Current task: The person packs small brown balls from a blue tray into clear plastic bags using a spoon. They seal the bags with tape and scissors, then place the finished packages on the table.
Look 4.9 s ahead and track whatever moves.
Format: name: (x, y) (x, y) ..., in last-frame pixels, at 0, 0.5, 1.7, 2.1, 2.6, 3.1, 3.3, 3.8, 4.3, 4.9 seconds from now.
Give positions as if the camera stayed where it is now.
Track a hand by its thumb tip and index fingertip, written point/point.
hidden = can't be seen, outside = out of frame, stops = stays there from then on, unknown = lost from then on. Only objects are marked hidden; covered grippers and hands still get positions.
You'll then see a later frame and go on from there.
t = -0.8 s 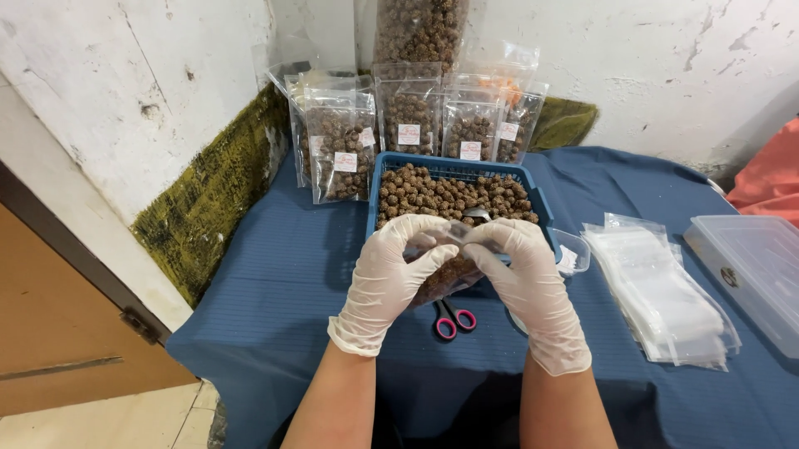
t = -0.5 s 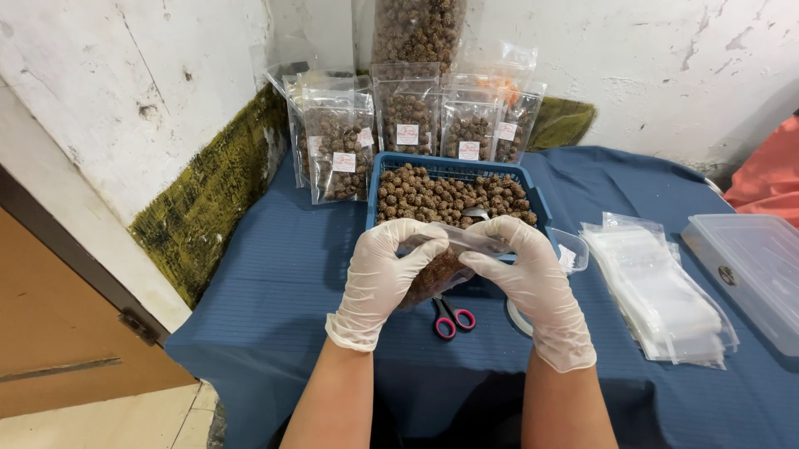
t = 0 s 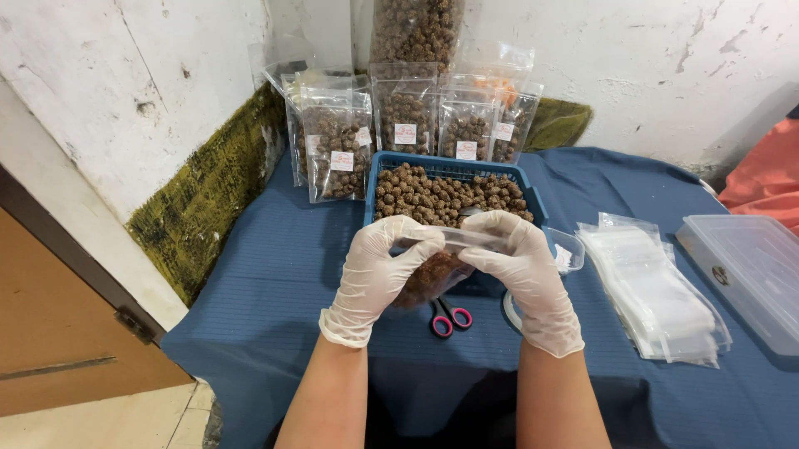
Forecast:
clear zip bag of brown balls: (432, 268) (430, 267) (436, 265) (439, 275) (437, 268) (415, 257) (424, 263) (428, 267) (419, 234) (432, 206)
left hand: (444, 235)/(441, 226) (435, 227)/(436, 221) (440, 232)/(438, 224) (451, 234)/(449, 228) (443, 233)/(440, 226) (442, 247)/(442, 233) (451, 258)/(451, 243) (436, 235)/(441, 229) (382, 203)/(379, 202) (431, 212)/(427, 200)
right hand: (459, 254)/(464, 230) (463, 236)/(469, 227) (454, 246)/(466, 227) (451, 245)/(459, 232) (464, 236)/(470, 227) (466, 249)/(474, 218) (456, 245)/(454, 236) (443, 255)/(445, 240) (477, 228)/(489, 188) (449, 248)/(450, 224)

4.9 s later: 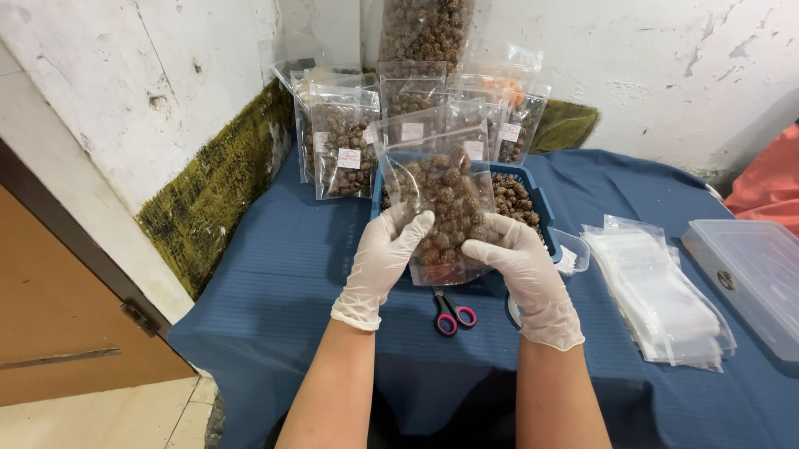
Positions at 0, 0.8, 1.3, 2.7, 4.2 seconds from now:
clear zip bag of brown balls: (438, 203) (420, 218) (388, 275) (327, 271) (338, 280)
left hand: (438, 209)/(434, 197) (433, 224)/(414, 202) (406, 271)/(385, 246) (332, 254)/(310, 230) (358, 259)/(347, 236)
right hand: (455, 245)/(456, 221) (444, 253)/(446, 228) (392, 272)/(397, 252) (362, 297)/(380, 257) (354, 291)/(355, 264)

